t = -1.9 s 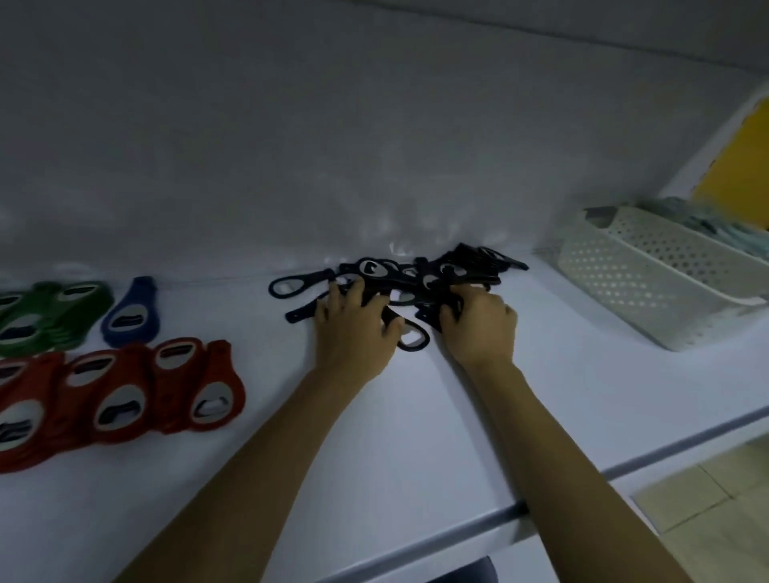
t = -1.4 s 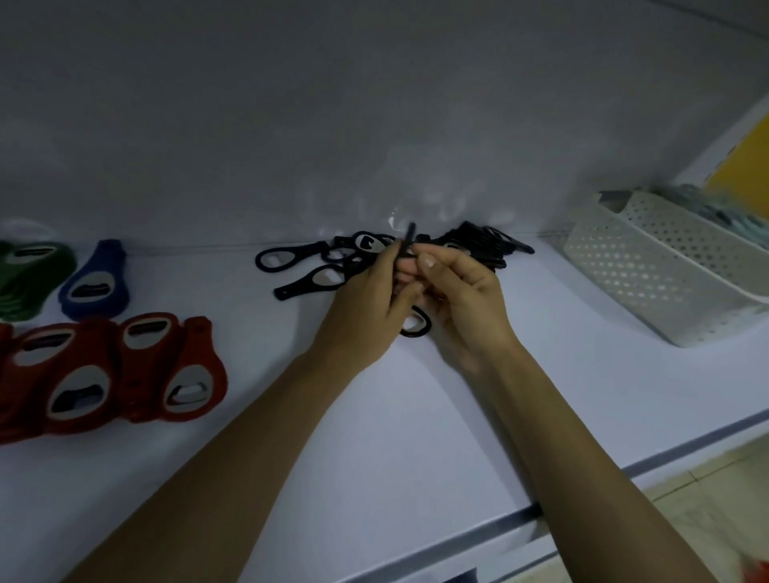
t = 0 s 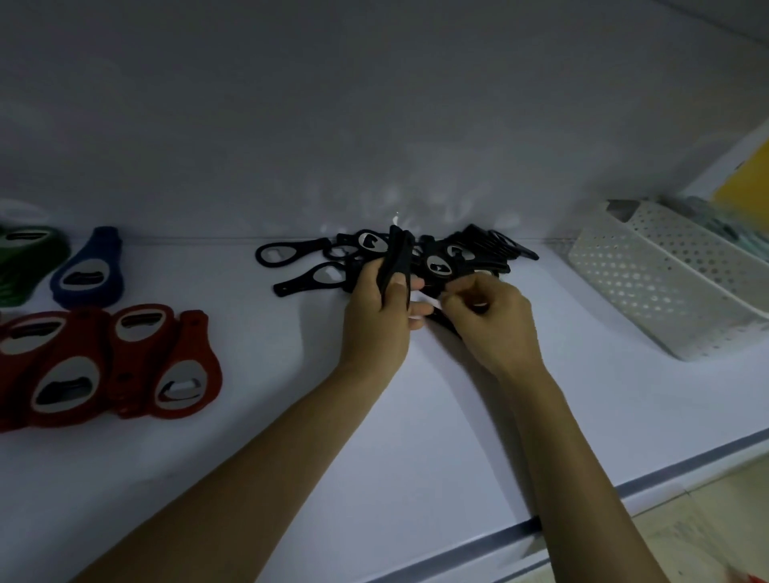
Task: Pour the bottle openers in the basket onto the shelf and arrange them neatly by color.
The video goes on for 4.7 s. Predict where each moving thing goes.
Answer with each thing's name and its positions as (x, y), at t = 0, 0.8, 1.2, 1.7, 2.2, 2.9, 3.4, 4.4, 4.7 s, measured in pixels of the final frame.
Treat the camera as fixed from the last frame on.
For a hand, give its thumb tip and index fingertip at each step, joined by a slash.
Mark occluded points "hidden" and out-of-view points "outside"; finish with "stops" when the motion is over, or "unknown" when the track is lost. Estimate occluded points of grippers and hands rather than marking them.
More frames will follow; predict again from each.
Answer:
stack of black bottle openers: (395, 264) (400, 265) (440, 301) (390, 267) (399, 262) (396, 278) (430, 290) (441, 297) (442, 320)
left hand: (395, 275)/(406, 257) (411, 271)/(418, 261) (461, 314)/(461, 291) (408, 274)/(408, 266) (416, 255)/(423, 264) (407, 280)/(414, 268) (462, 298)/(446, 273) (445, 315)/(439, 283) (465, 348)/(454, 293)
right hand: (447, 296)/(441, 294) (451, 274)/(457, 280) (461, 255)/(471, 273) (457, 293)/(457, 292) (434, 273)/(426, 277) (488, 287)/(477, 294) (451, 266)/(449, 275) (428, 271)/(417, 292) (434, 282)/(417, 297)

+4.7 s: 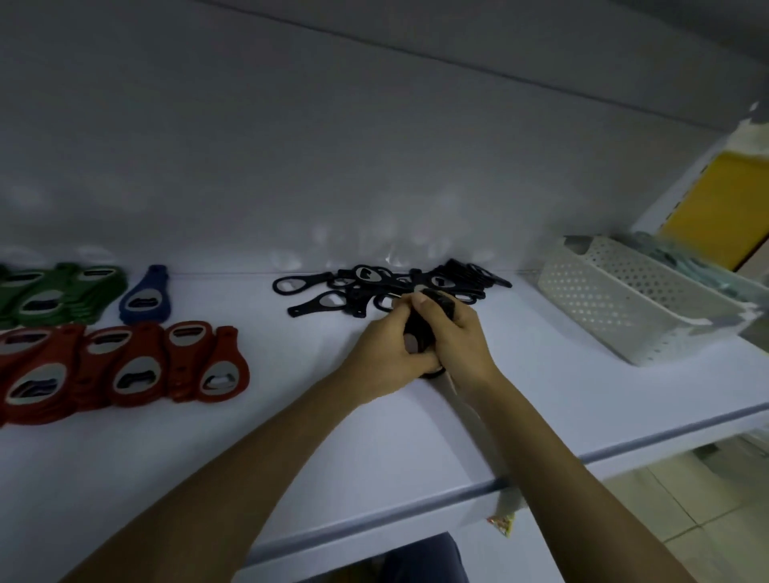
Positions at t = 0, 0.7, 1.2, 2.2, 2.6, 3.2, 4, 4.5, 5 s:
stack of black bottle openers: (423, 327) (386, 350) (402, 348) (134, 393) outside outside outside outside outside
left hand: (442, 349)/(433, 307) (386, 317)/(398, 314) (414, 368)/(412, 337) (140, 414)/(131, 343) outside outside outside outside outside
right hand: (414, 296)/(402, 309) (405, 289)/(375, 287) (355, 330)/(379, 294) (74, 319)/(71, 342) outside outside outside outside outside

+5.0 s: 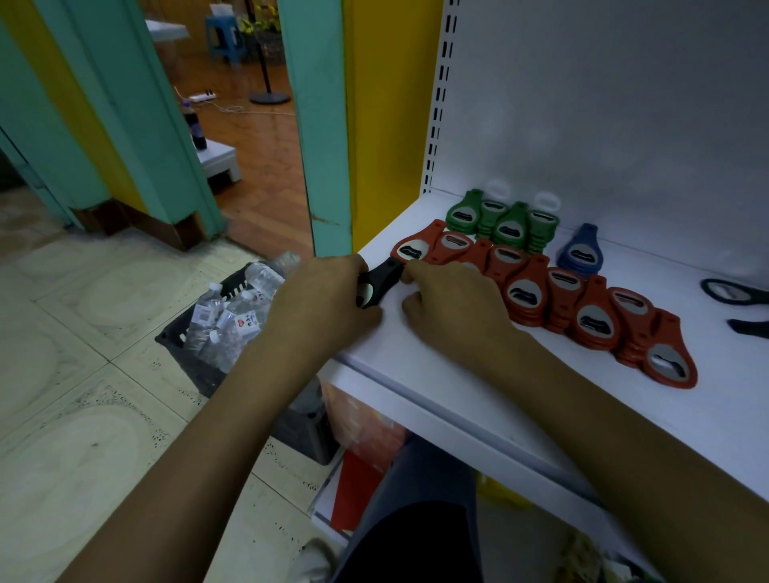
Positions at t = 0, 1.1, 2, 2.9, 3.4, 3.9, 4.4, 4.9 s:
left hand: (376, 301)/(364, 274) outside outside outside outside outside outside outside
right hand: (412, 280)/(404, 264) outside outside outside outside outside outside outside

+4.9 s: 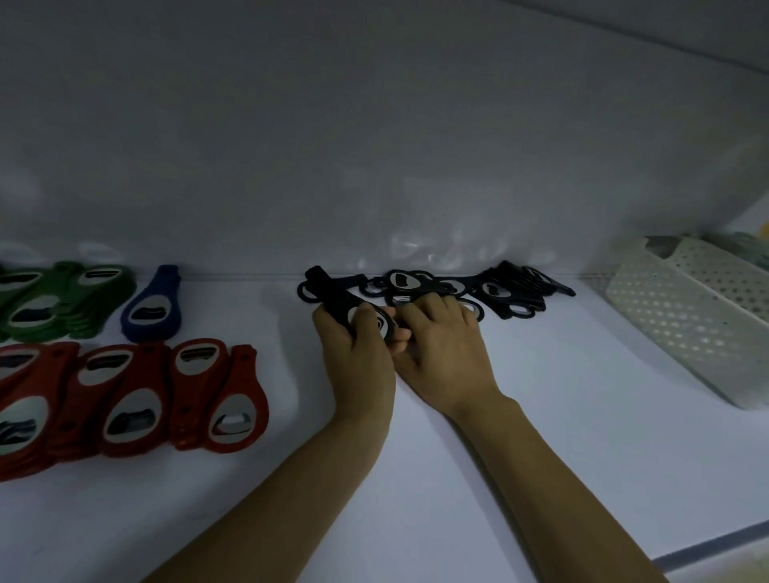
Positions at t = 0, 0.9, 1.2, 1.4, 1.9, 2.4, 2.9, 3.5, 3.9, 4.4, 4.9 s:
stack of black bottle openers: (351, 308) (387, 310) (373, 306) (366, 293) (395, 303) (431, 323) (457, 336) (460, 337) (431, 336) (85, 536) outside
left hand: (364, 305)/(355, 290) (416, 301)/(395, 298) (392, 298)/(382, 290) (397, 297)/(384, 283) (416, 306)/(410, 290) (449, 341)/(433, 300) (460, 363)/(457, 307) (461, 360)/(453, 307) (422, 343)/(407, 325) (55, 541)/(60, 491) outside
right hand: (394, 336)/(393, 324) (424, 314)/(414, 325) (423, 325)/(426, 311) (448, 326)/(437, 310) (496, 281)/(478, 275) (419, 303)/(421, 300) (425, 304)/(411, 301) (440, 294)/(421, 301) (427, 264)/(423, 305) (70, 567)/(53, 483) outside

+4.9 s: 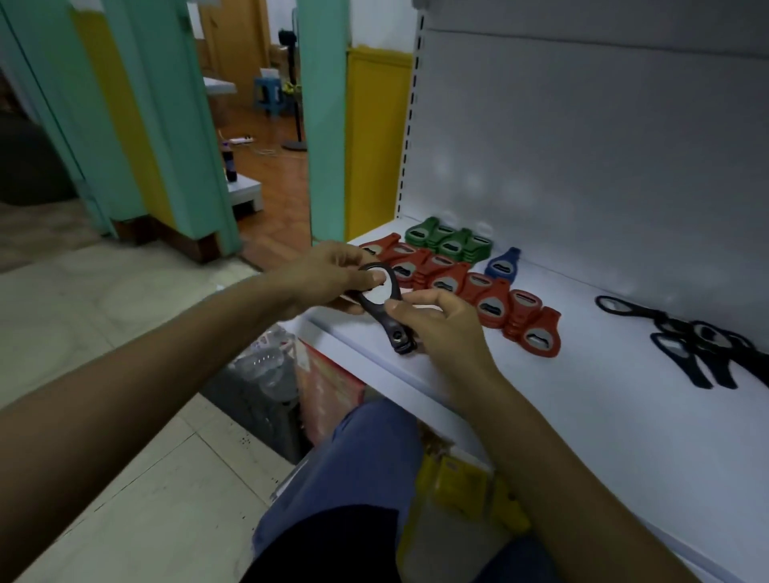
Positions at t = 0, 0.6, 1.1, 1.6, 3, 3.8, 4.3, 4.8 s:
stack of black bottle openers: (330, 273) (330, 273) (327, 284) (325, 281) (328, 275) (324, 282) (372, 282) hidden
stack of black bottle openers: (386, 305) (354, 285) (345, 285) (345, 288) (346, 285) (346, 281) hidden hidden
left hand: (382, 277)/(384, 280) (331, 233)/(332, 237) (333, 263)/(338, 264) (338, 264)/(338, 266) (331, 303)/(348, 254) (351, 286)/(361, 231) (685, 395)/(692, 340) (679, 350)/(723, 325)
right hand: (388, 301)/(397, 299) (352, 273)/(362, 287) (362, 274)/(361, 286) (365, 299)/(371, 296) (345, 293)/(353, 269) (386, 262)/(388, 269) (737, 400)/(744, 388) (703, 367)/(694, 370)

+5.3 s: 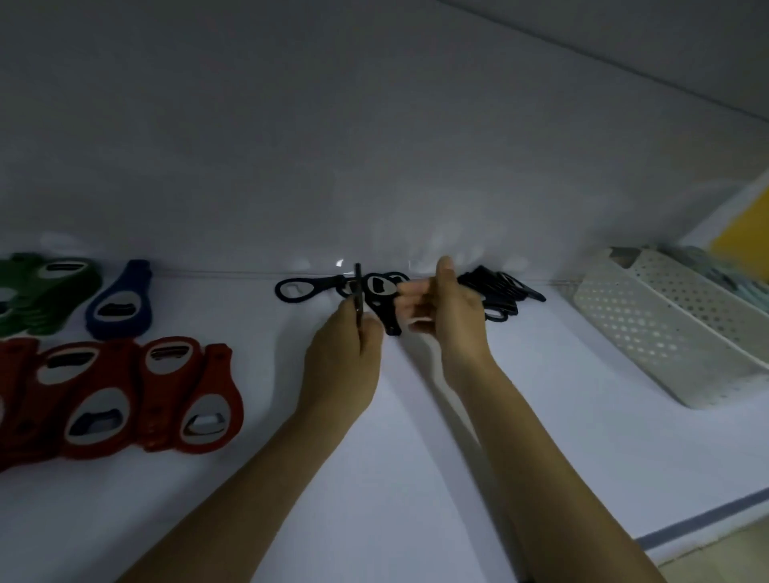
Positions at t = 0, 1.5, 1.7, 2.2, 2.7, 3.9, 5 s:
bunch of black bottle openers: (358, 301) (344, 301) (331, 301) (332, 299) (335, 302) stops
left hand: (367, 311)/(372, 306) (364, 303)/(369, 293) (353, 301)/(350, 285) (345, 299)/(350, 286) (352, 304)/(353, 285) (354, 304)/(352, 280) (357, 313)/(342, 282)
right hand: (438, 263)/(400, 293) (396, 294)/(395, 304) (386, 316)/(399, 323) (430, 279)/(434, 268) (395, 297)/(396, 272) (407, 280)/(401, 276) (438, 281)/(421, 288)

